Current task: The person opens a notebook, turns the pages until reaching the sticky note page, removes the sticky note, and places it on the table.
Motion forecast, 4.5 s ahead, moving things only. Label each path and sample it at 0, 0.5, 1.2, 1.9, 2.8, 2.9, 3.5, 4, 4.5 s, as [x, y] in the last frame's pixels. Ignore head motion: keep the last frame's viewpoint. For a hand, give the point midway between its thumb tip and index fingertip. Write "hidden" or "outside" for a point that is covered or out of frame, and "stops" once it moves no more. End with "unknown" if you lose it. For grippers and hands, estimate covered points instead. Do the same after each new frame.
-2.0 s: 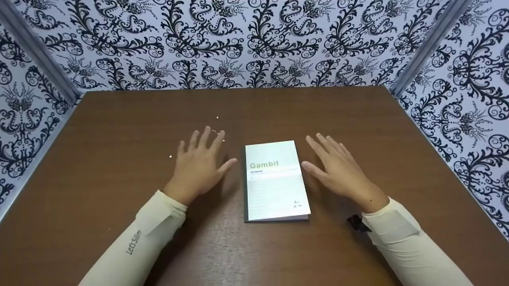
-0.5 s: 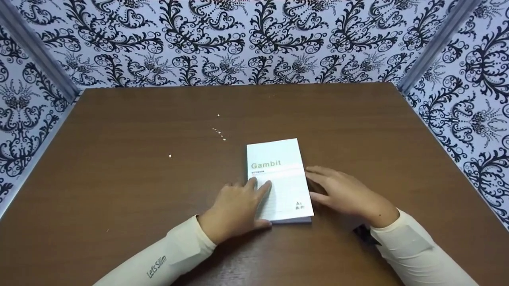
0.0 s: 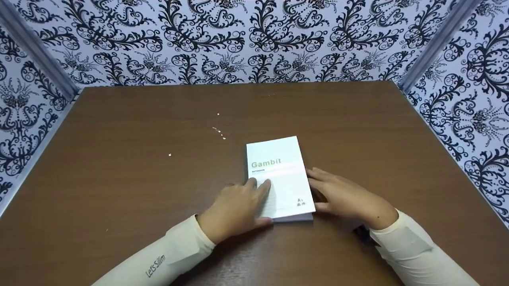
white Gambit notebook: [278, 179] [280, 176] [279, 173] [277, 174] [274, 178] [273, 177] [261, 177] [251, 177] [248, 178]
left hand: [271, 205] [274, 200] [280, 196] [279, 183] [261, 181] [258, 181] [235, 182] [223, 186] [225, 190]

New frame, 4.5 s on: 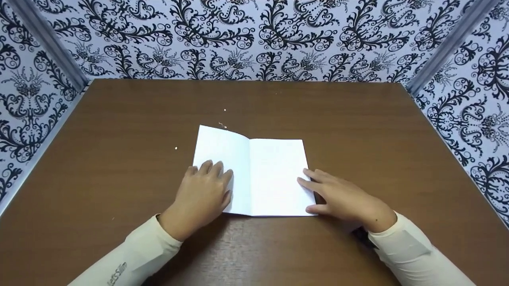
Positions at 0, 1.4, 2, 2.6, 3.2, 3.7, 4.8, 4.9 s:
left hand: [229, 185] [248, 188] [266, 199] [271, 201] [270, 201] [265, 204] [258, 190] [253, 187]

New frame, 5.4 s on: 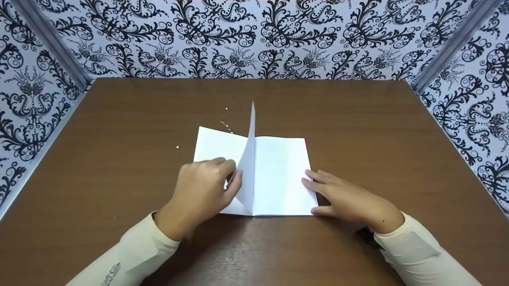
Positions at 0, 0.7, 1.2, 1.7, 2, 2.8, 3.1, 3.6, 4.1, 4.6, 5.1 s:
left hand: [232, 179] [203, 188] [194, 194] [189, 202] [190, 202] [192, 205] [198, 200] [226, 195] [251, 202] [265, 203] [273, 198]

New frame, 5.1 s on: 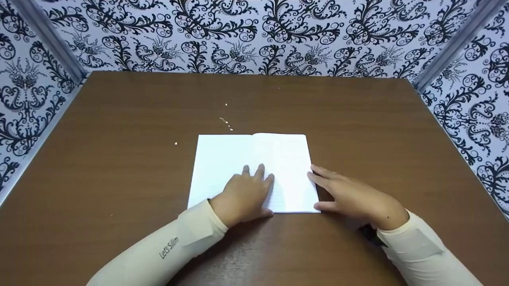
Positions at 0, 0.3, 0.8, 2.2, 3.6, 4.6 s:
left hand: [273, 196] [275, 195] [275, 196] [268, 200] [276, 182] [238, 176]

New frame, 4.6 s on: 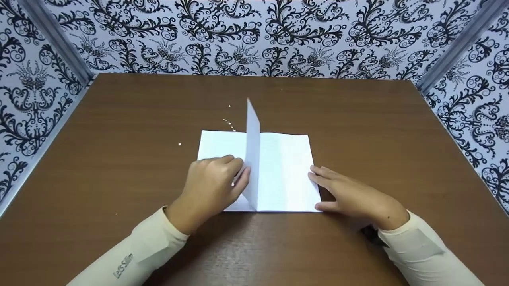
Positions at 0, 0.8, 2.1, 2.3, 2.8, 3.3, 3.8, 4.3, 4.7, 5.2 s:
left hand: [240, 176] [217, 183] [196, 193] [196, 195] [198, 198] [198, 198] [197, 200] [217, 188] [245, 184] [270, 192]

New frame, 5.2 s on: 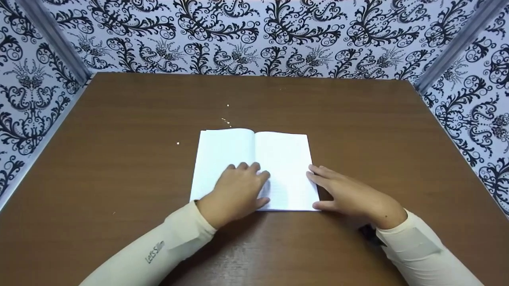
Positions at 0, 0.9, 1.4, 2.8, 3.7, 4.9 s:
left hand: [269, 191] [272, 199] [271, 197] [267, 201] [267, 200] [274, 187]

